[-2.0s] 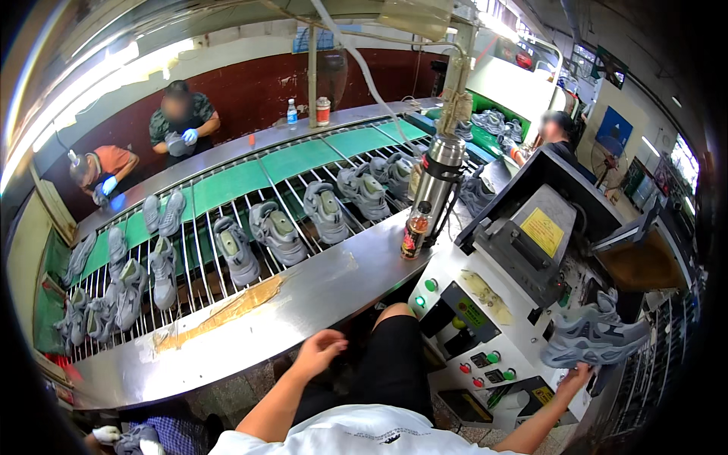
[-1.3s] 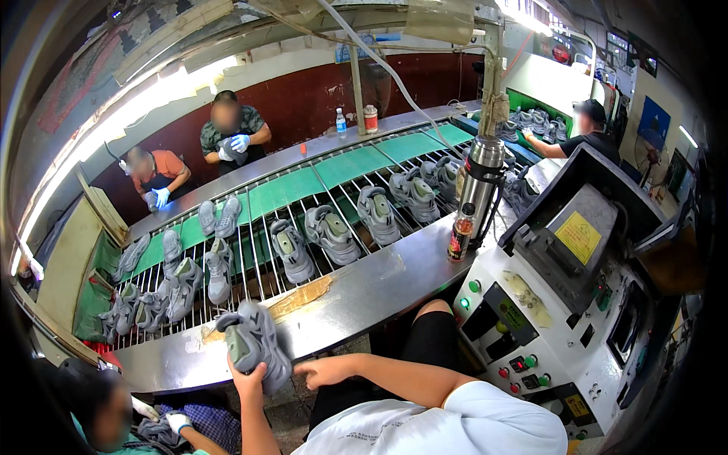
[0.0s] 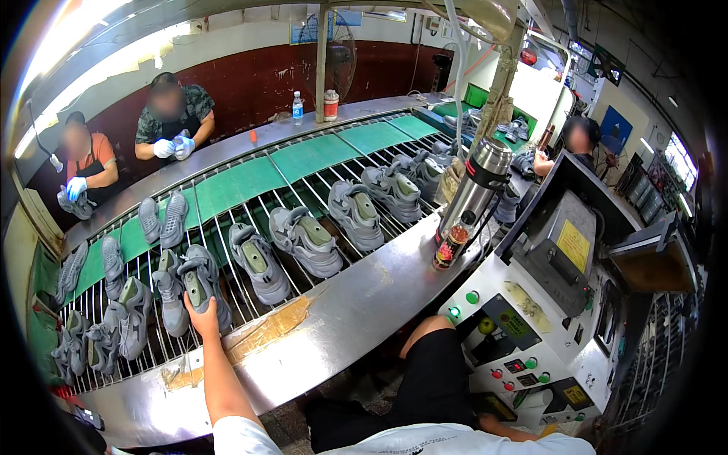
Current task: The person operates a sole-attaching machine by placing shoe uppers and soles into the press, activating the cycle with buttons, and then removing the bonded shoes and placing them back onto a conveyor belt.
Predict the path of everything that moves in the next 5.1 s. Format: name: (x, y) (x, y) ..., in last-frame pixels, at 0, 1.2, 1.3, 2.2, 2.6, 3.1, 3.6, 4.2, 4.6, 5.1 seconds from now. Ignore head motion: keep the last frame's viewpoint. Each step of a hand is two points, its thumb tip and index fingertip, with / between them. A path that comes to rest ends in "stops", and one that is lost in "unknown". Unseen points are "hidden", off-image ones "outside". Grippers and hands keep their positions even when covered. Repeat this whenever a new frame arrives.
gray sneaker with green last: hidden hidden hidden hidden hidden hidden (582, 251) (582, 251) (578, 242) (568, 241)
left hand: (211, 299)/(186, 291) (255, 353)/(246, 345) (257, 353)/(248, 347) (260, 356)/(252, 352) (258, 357)/(250, 352) (257, 358)/(248, 353) (257, 359)/(248, 354) stops
right hand: (475, 421)/(476, 419) (448, 414)/(452, 417) (447, 414)/(452, 417) (450, 412)/(454, 415) (451, 414)/(455, 417) (453, 413)/(456, 417) (455, 415)/(456, 418) (461, 403)/(463, 398) (556, 246)/(570, 233) (550, 234)/(574, 236)

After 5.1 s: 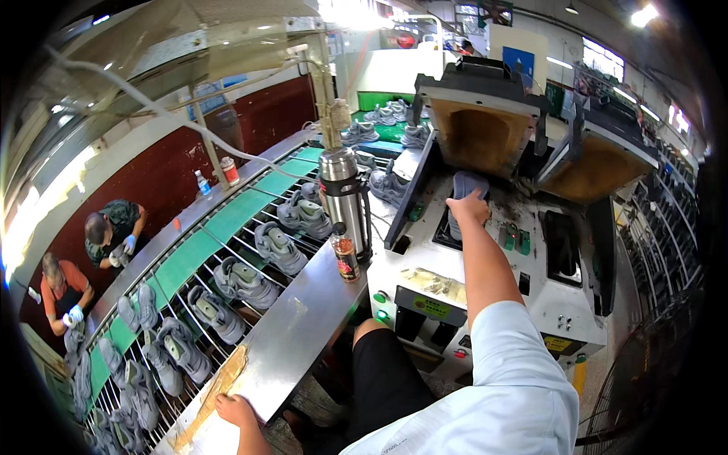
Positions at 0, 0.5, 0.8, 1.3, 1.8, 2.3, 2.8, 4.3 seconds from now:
gray sneaker with green last: (468, 200) (491, 229) (391, 302) (229, 441) (215, 419) (207, 418) stops
left hand: (232, 400)/(225, 398) (268, 392)/(268, 389) (337, 395)/(329, 378) (231, 446)/(201, 445) (234, 426)/(208, 432) (203, 434)/(213, 440) (209, 435)/(214, 441) (209, 440)/(213, 445)
right hand: (450, 201)/(482, 190) (485, 244)/(512, 231) (422, 321)/(411, 289) (260, 434)/(263, 436) (308, 363)/(303, 370) (320, 362)/(321, 372) (319, 369)/(321, 375) (319, 382)/(322, 383)

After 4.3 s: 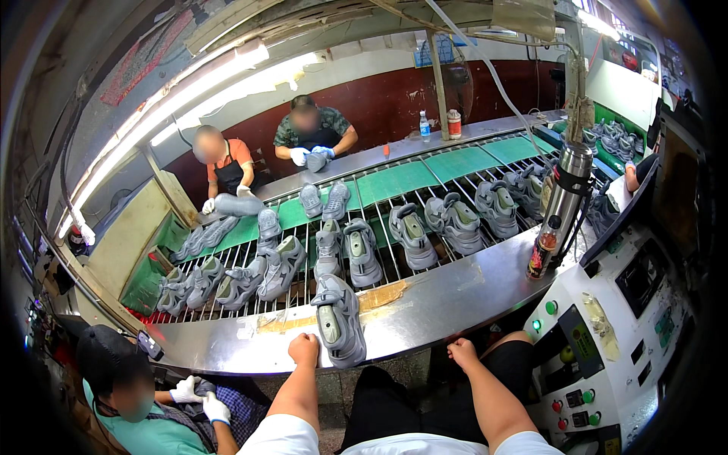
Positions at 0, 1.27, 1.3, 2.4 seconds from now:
left hand: (310, 336)/(309, 342) (306, 337)/(305, 344) (306, 338)/(305, 344) (327, 241)/(326, 251)
right hand: (448, 346)/(449, 349) (446, 349)/(447, 351) (446, 349)/(447, 351) (459, 324)/(459, 325)

